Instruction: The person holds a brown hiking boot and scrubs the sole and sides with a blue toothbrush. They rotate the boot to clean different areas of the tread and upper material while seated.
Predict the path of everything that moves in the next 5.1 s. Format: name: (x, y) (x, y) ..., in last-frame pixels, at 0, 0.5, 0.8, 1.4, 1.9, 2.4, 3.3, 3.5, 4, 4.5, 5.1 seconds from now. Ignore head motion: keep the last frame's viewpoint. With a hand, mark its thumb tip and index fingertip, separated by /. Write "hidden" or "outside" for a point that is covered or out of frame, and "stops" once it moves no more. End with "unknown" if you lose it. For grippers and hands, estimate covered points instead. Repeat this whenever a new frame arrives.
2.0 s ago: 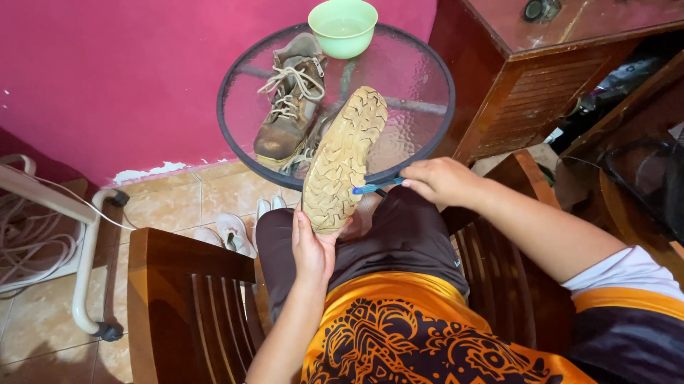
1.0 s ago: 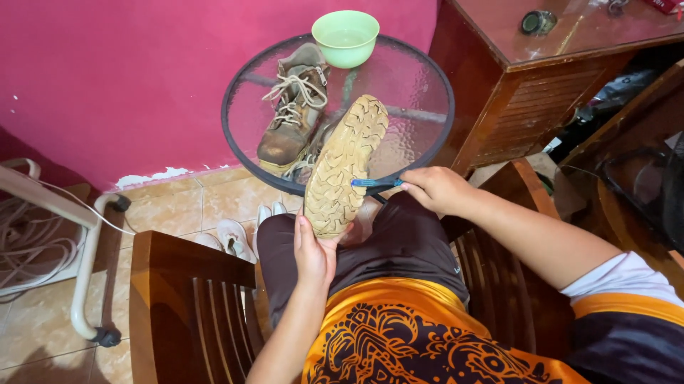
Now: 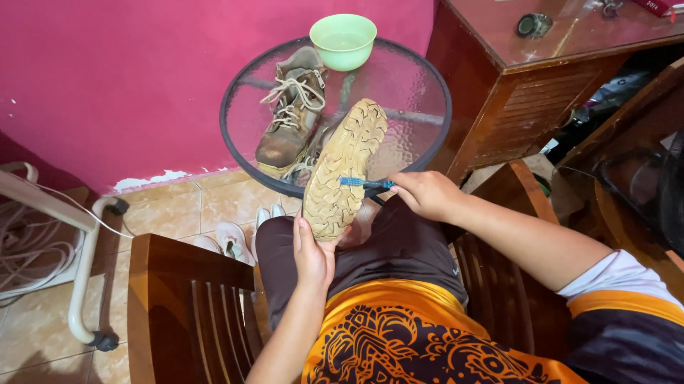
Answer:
blue toothbrush: (371, 183) (362, 170) (363, 169) (369, 165) (369, 166) (373, 156) (389, 146) (390, 140) (390, 136) (400, 122) (386, 140)
left hand: (298, 218)/(303, 199) (309, 219)/(309, 202) (309, 220)/(310, 203) (315, 221)/(313, 205) (316, 221)/(312, 205) (318, 221)/(313, 205) (306, 218)/(307, 202) (308, 219)/(309, 202) stops
right hand: (394, 189)/(389, 182) (398, 183)/(375, 169) (392, 185)/(371, 170) (392, 182)/(374, 169) (402, 182)/(378, 170) (408, 173)/(382, 161) (423, 160)/(398, 147) (416, 162)/(398, 146) (417, 155)/(399, 139) (418, 144)/(404, 125) (409, 158)/(395, 144)

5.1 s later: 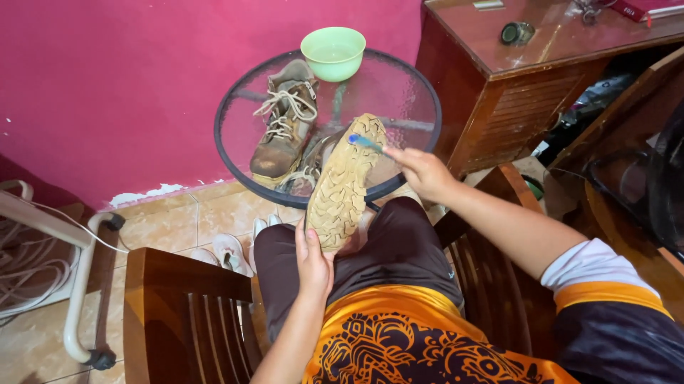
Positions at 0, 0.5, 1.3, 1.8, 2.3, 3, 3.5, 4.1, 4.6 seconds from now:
blue toothbrush: (377, 147) (388, 134) (383, 153) (390, 137) (384, 151) (380, 157) (392, 144) (401, 132) (364, 187)
left hand: (306, 230)/(306, 212) (305, 229)/(306, 213) (299, 226)/(303, 210) (297, 225)/(302, 208) (294, 226)/(300, 210) (290, 224)/(298, 208) (292, 225)/(299, 209) stops
right hand: (400, 164)/(385, 151) (409, 152)/(393, 135) (403, 165)/(389, 149) (409, 153)/(401, 141) (403, 166)/(394, 153) (402, 170)/(392, 157) (410, 155)/(402, 145) (416, 153)/(408, 140) (391, 192)/(377, 182)

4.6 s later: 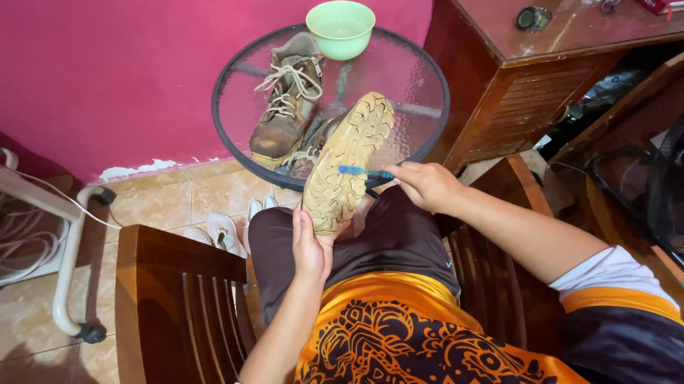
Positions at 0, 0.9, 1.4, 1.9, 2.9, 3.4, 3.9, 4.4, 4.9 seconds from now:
blue toothbrush: (370, 173) (354, 211) (344, 217) (352, 221) (364, 211) (369, 200) (378, 178) (378, 173) (361, 181)
right hand: (397, 179)/(383, 168) (385, 206)/(382, 197) (381, 215)/(358, 212) (389, 217)/(360, 217) (393, 202)/(379, 198) (395, 196)/(380, 190) (410, 180)/(393, 170) (407, 177)/(391, 167) (394, 185)/(373, 170)

